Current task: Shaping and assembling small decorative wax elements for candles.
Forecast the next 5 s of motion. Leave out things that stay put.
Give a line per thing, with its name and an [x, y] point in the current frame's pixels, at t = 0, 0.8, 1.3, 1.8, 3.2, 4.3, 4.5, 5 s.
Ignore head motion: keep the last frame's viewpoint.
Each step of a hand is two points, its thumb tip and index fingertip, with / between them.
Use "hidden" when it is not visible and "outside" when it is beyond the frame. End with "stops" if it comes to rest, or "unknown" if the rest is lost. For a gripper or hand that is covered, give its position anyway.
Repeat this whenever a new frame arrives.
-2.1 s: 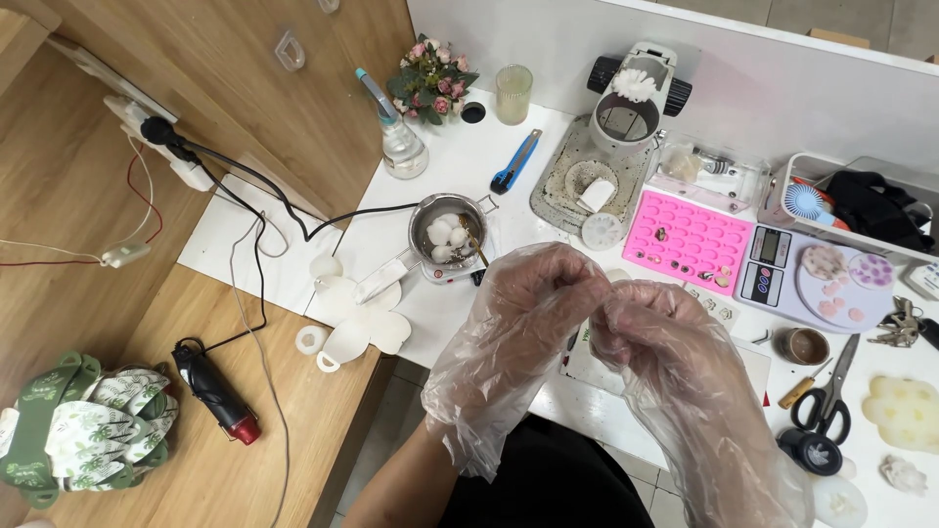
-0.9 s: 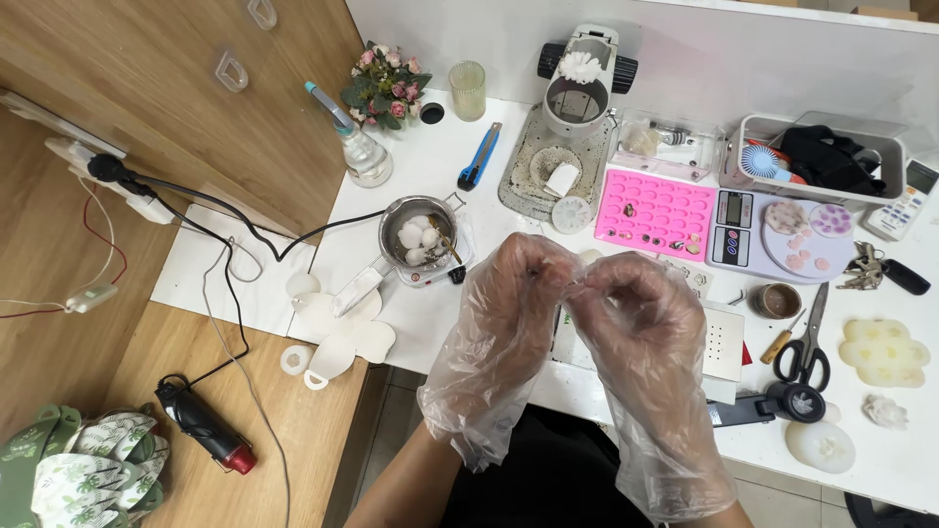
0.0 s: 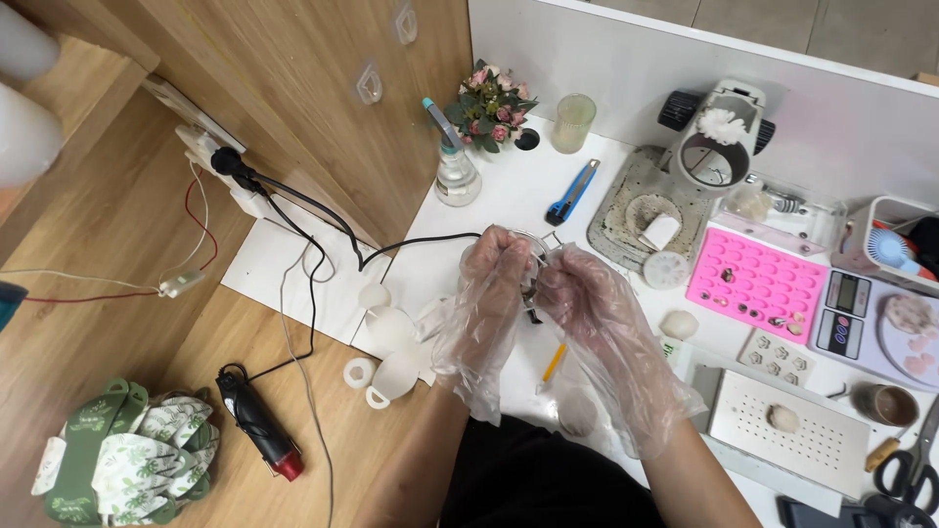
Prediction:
short thin white wick: [536, 258] hidden hidden [519, 233] hidden [510, 235] [511, 232] [513, 227]
left hand: [523, 245]/[526, 264] [518, 222]/[514, 237] [494, 208]/[497, 224] [512, 220]/[507, 237] [505, 215]/[498, 234] [499, 219]/[496, 236] [487, 207]/[488, 225] [503, 218]/[502, 236]
right hand: [566, 257]/[562, 275] [536, 243]/[531, 256] [538, 250]/[536, 260] [525, 237]/[520, 239] [518, 243]/[518, 234] [523, 245]/[522, 245] [539, 245]/[535, 242] [521, 237]/[521, 232]

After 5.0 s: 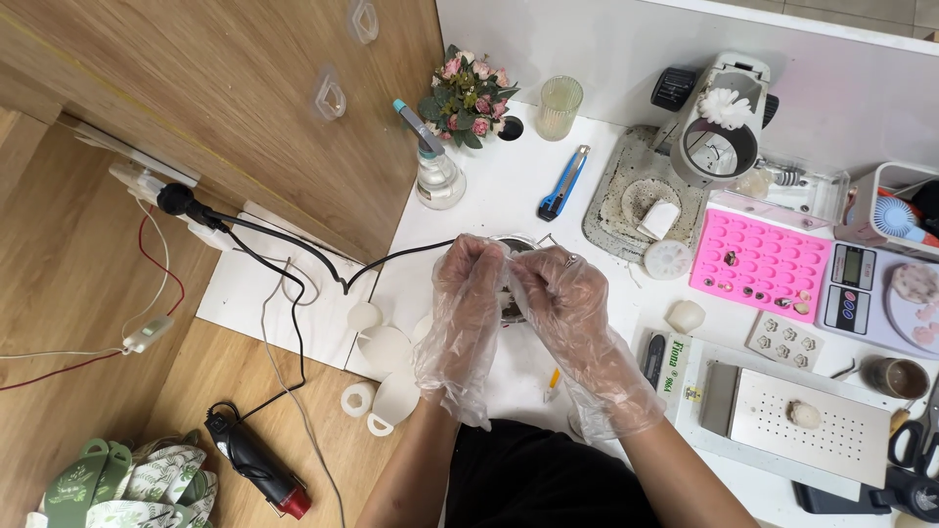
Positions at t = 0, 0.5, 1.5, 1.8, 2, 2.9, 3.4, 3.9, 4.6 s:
short thin white wick: [508, 258] [588, 302] [808, 420] [847, 432] [842, 424] [783, 418] [812, 420] [851, 427] [902, 438]
left hand: [495, 249]/[497, 268] [514, 251]/[513, 277] [800, 404]/[790, 424] [825, 404]/[816, 428] [820, 397]/[817, 422] [762, 393]/[761, 415] [787, 395]/[790, 416] [832, 406]/[828, 427] [887, 425]/[872, 435]
right hand: [518, 267]/[517, 262] [574, 261]/[551, 292] [811, 438]/[819, 422] [835, 447]/[856, 426] [834, 442]/[854, 426] [798, 439]/[812, 431] [834, 442]/[850, 428] [864, 445]/[872, 428] [920, 455]/[920, 432]

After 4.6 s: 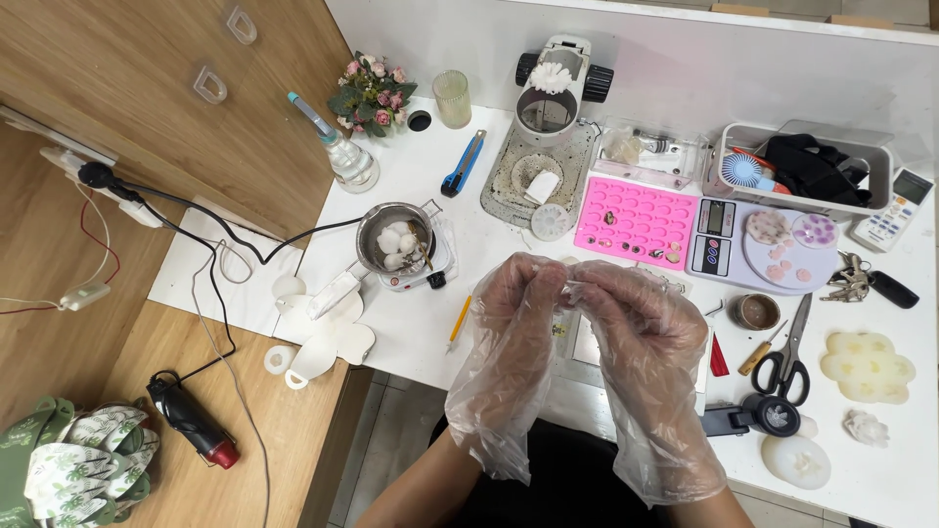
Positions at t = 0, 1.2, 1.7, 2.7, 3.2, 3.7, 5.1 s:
small white wax flower: hidden hidden hidden hidden [678, 307] [694, 315] [705, 333]
short thin white wick: [572, 283] [572, 290] [571, 296] [736, 404] [694, 333] [698, 334] hidden
left hand: [555, 272]/[561, 288] [552, 274]/[557, 297] [547, 289]/[551, 295] [632, 333]/[646, 315] [660, 295]/[684, 289] [687, 312]/[709, 302] [722, 363]/[727, 305]
right hand: [584, 295]/[582, 276] [593, 293]/[594, 291] [596, 281]/[589, 279] [748, 416]/[742, 407] [709, 343]/[709, 342] [708, 345]/[721, 346] [714, 353]/[719, 339]

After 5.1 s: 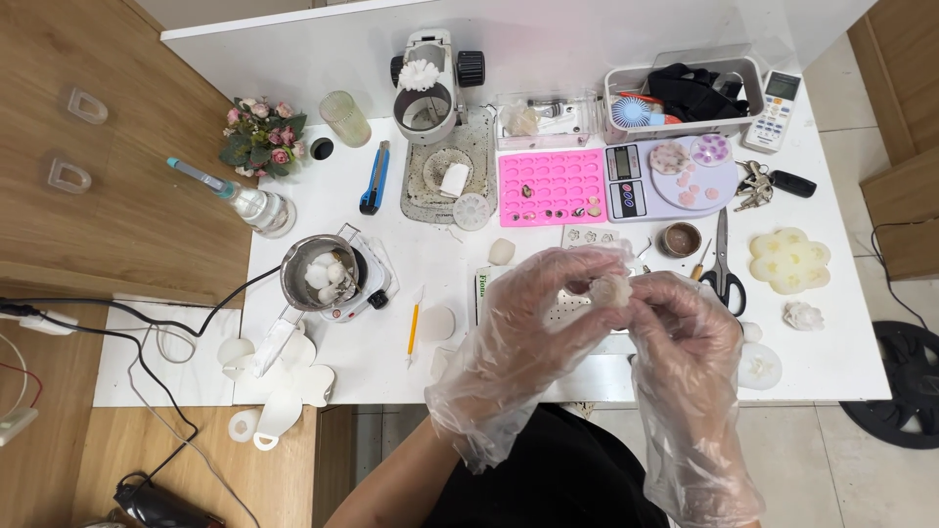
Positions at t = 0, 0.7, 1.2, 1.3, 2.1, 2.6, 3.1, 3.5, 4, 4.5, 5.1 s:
small white wax flower: [610, 292] [614, 288] [608, 282] [601, 279] [607, 269] [591, 283] [568, 285] [427, 305] [231, 375] [198, 301] [268, 270]
long gold spoon: hidden hidden hidden hidden hidden hidden hidden hidden [352, 286] [317, 265] [253, 272]
left hand: [625, 318]/[614, 263] [624, 314]/[612, 258] [619, 304]/[606, 247] [617, 300]/[601, 242] [588, 296]/[600, 254] [599, 305]/[593, 279] [539, 290]/[565, 274] [403, 310]/[432, 293] [206, 395]/[232, 371] [166, 313]/[206, 296] [227, 280]/[276, 271]
right hand: [630, 306]/[630, 292] [628, 295]/[623, 281] [627, 290]/[620, 280] [627, 288]/[622, 272] [640, 236]/[629, 248] [618, 249]/[607, 256] [597, 248]/[574, 256] [522, 248]/[501, 260] [345, 302]/[375, 300] [338, 265]/[354, 279] [309, 275]/[320, 308]

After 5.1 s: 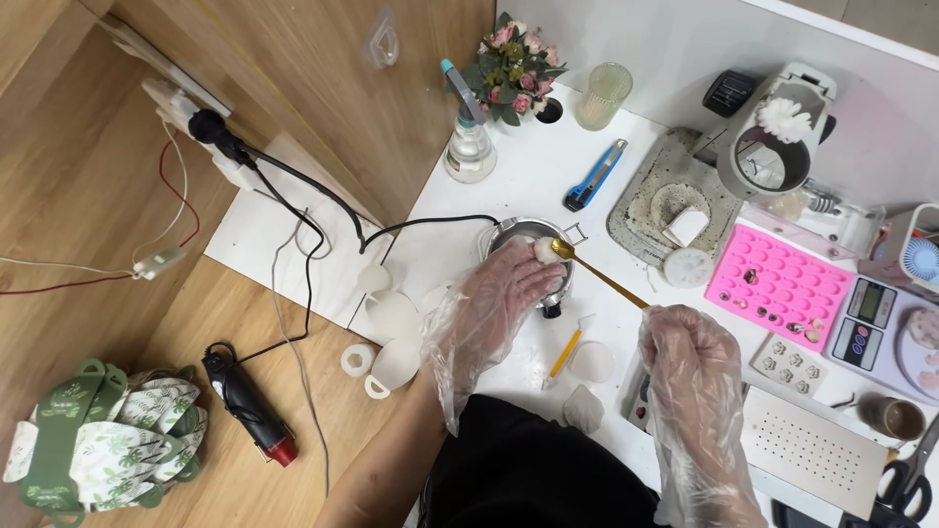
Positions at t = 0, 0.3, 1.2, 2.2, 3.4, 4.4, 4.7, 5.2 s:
right hand: [659, 310]/[652, 351] [659, 321]/[646, 349] [654, 324]/[644, 352] [655, 328]/[644, 354] [669, 327]/[659, 356] [650, 330]/[645, 350] [658, 329]/[649, 352] [680, 324]/[670, 362]

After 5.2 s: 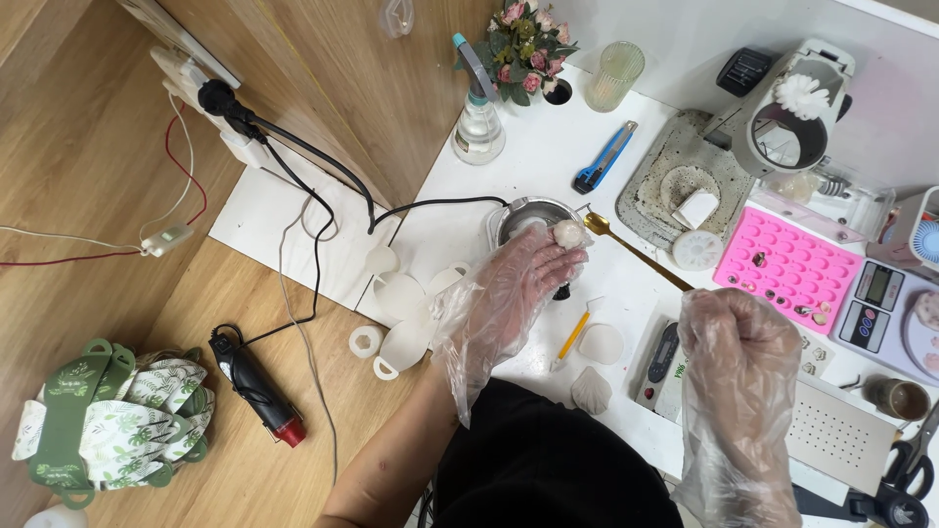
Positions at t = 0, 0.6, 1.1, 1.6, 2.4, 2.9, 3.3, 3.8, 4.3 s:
small white wax flower: [568, 233] [567, 229] [525, 220] [500, 218] [569, 223] [573, 227] stops
long gold spoon: [637, 254] [619, 256] [594, 241] [580, 241] [622, 246] [626, 248] [630, 244] [628, 253] [634, 244]
left hand: [528, 233]/[561, 236] [529, 232]/[562, 232] [485, 225]/[519, 222] [464, 220]/[495, 218] [529, 226]/[557, 232] stops
right hand: [701, 298]/[689, 337] [694, 299]/[689, 336] [646, 265]/[629, 281] [610, 255]/[611, 285] [680, 285]/[669, 319] [693, 288]/[679, 319] [699, 286]/[688, 326] [701, 296]/[689, 325] [705, 286]/[696, 319]

